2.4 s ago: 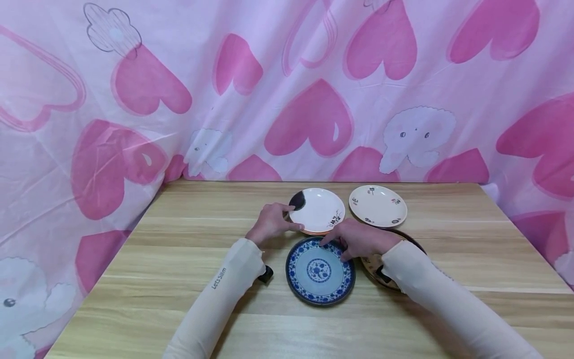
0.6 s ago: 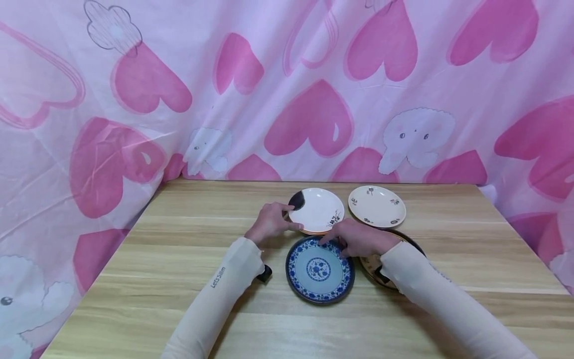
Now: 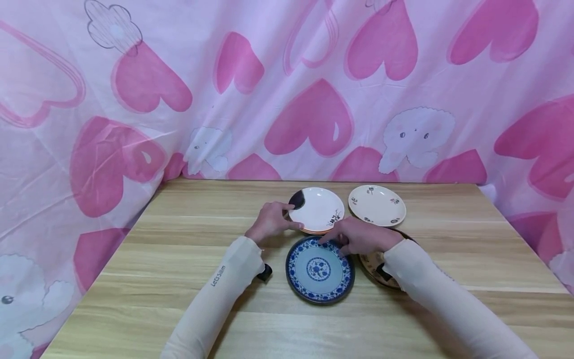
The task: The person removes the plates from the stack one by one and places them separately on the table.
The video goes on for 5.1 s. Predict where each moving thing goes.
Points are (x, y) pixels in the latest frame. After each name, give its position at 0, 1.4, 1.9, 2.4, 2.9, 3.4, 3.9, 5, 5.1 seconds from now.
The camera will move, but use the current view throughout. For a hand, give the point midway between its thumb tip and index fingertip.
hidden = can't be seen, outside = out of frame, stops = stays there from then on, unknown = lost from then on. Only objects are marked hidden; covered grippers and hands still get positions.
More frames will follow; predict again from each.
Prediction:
white plate with black patch: (317, 208) (317, 209) (315, 210) (309, 209) (306, 210) (305, 210) (304, 207) (294, 200) (291, 201)
left hand: (300, 216) (296, 211) (296, 214) (294, 215) (291, 215) (289, 215) (287, 211) (278, 206) (274, 206)
right hand: (330, 251) (345, 210) (342, 212) (338, 215) stops

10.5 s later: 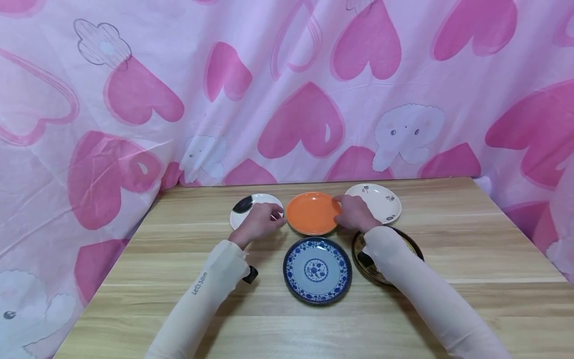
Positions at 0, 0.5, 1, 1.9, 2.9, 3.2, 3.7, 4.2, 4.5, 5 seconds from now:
orange plate: (313, 212) (313, 212) (314, 213) (310, 213) (308, 213) (305, 213) (306, 212) (302, 210) stops

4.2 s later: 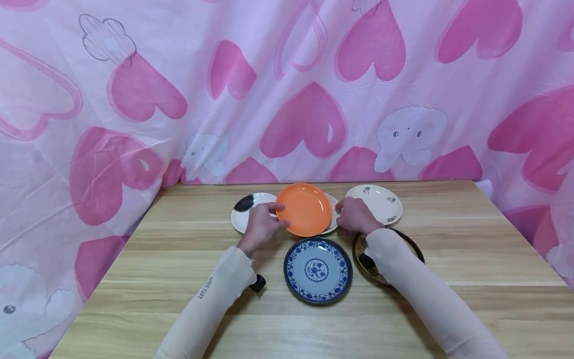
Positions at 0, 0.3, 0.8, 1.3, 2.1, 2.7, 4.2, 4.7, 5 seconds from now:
orange plate: (304, 209) (304, 209) (303, 209) (300, 210) (292, 213) (283, 216) (261, 237) (255, 250) (252, 255)
left hand: (287, 216) (287, 215) (285, 215) (283, 215) (274, 219) (264, 223) (239, 240) (234, 249) (231, 253)

